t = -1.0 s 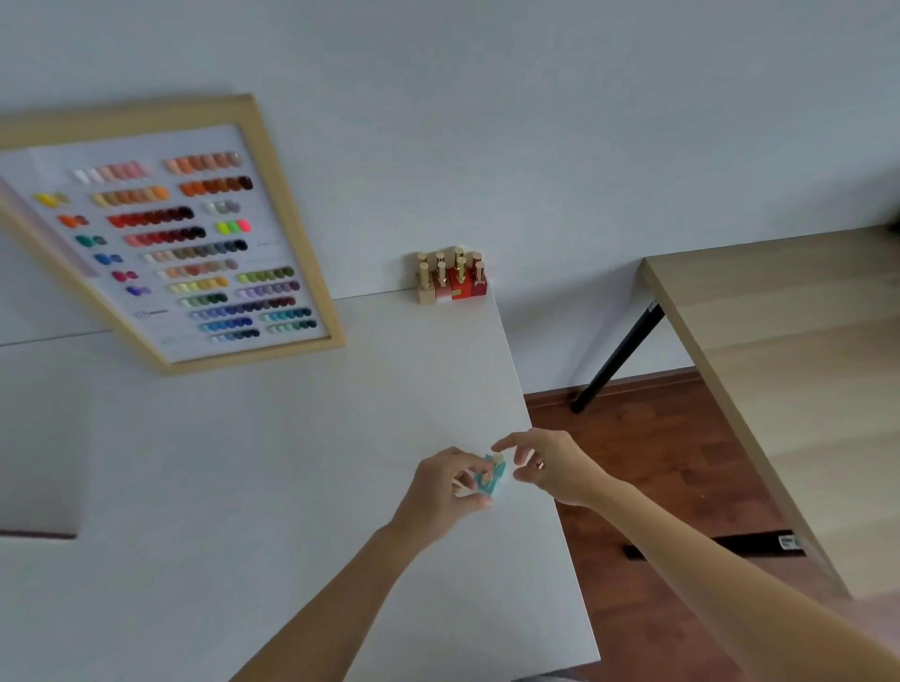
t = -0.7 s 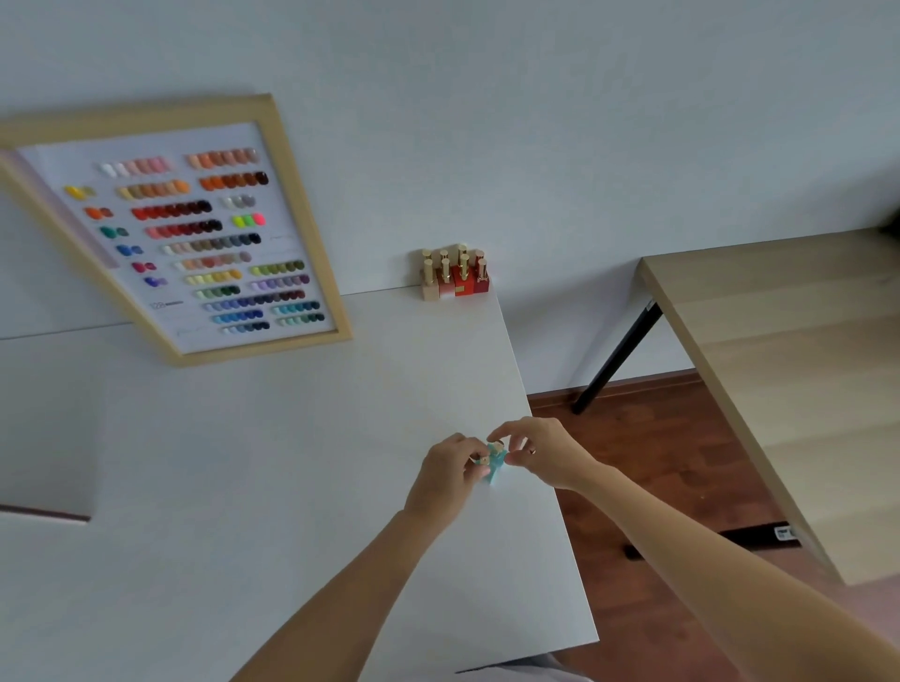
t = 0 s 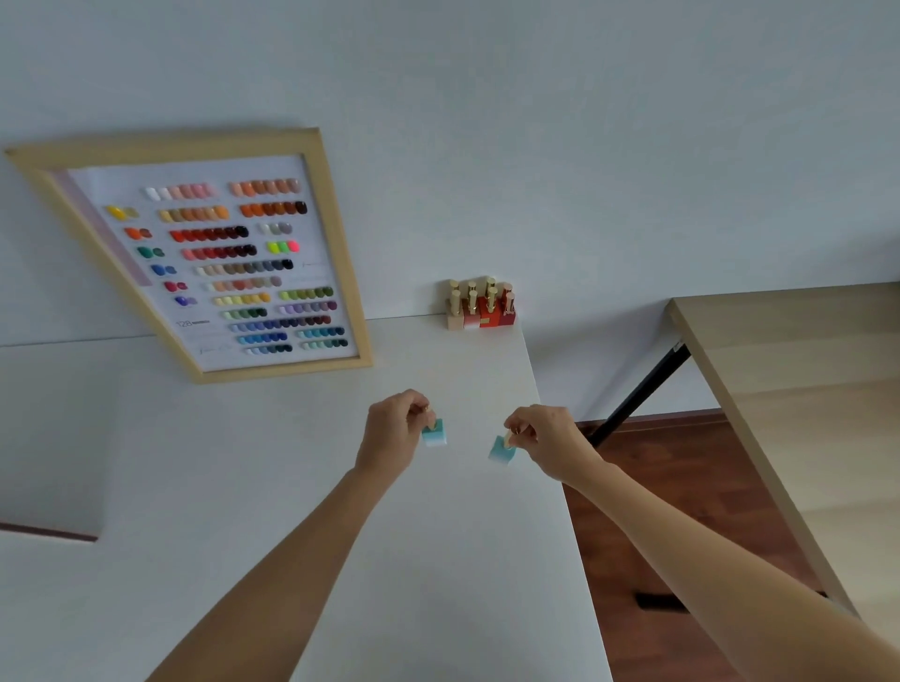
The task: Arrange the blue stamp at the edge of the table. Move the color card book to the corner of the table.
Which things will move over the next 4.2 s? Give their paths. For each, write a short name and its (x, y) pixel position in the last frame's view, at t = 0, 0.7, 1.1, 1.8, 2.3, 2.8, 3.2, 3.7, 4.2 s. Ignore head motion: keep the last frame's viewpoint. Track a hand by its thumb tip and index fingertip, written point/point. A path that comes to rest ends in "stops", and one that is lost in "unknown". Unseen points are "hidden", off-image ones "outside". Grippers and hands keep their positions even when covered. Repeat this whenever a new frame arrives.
turquoise bottle with gold cap: (435, 432) (430, 323) (430, 322) (431, 314) (436, 304) (436, 304) (436, 304) (436, 304) hidden
light blue bottle with gold cap: (503, 447) (445, 339) (438, 331) (436, 323) stops
left hand: (427, 411)/(426, 410) (430, 312)/(425, 309) (421, 316)/(424, 304) (441, 332)/(429, 317) (439, 325)/(434, 316) (437, 328)/(421, 309) (411, 348)/(395, 322) (142, 480)/(116, 447) outside
right hand: (516, 436)/(510, 428) (453, 333)/(445, 326) (445, 325)/(435, 313) (518, 322)/(527, 303) (519, 322)/(506, 320) (516, 328)/(524, 309) (499, 351)/(507, 326) (315, 421)/(318, 385) outside

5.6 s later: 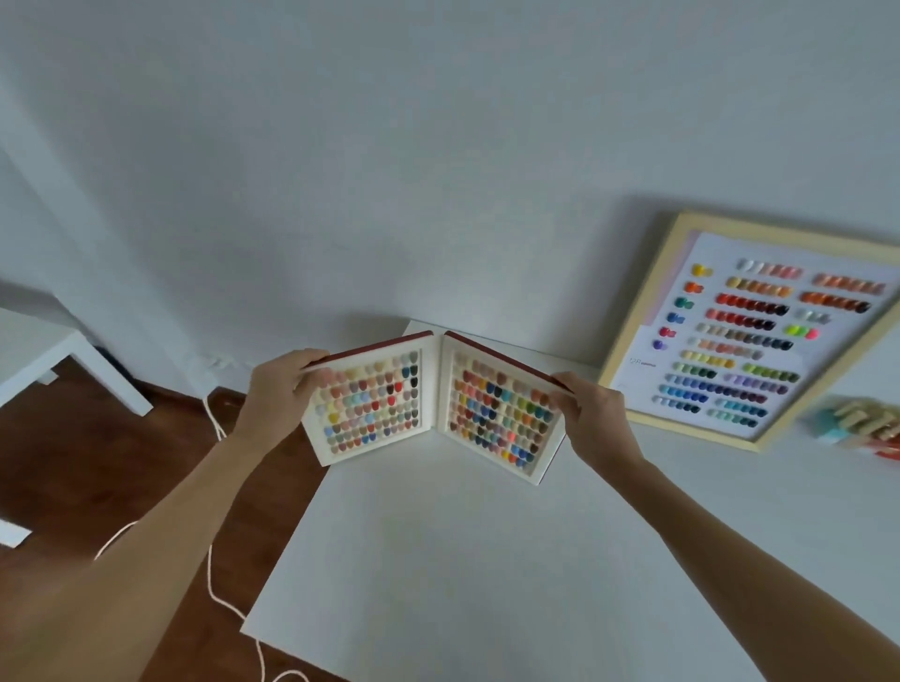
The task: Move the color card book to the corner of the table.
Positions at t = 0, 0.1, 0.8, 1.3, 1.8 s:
color card book with red cover: (437, 391) (448, 375) (492, 307) (490, 306) (479, 307)
left hand: (319, 371)/(323, 355) (336, 350)/(341, 337) (405, 271)/(409, 262) (408, 271)/(409, 262) (404, 280)/(404, 274)
right hand: (557, 390)/(549, 386) (562, 373)/(554, 371) (584, 302)/(578, 300) (585, 297)/(580, 295) (582, 283)/(575, 279)

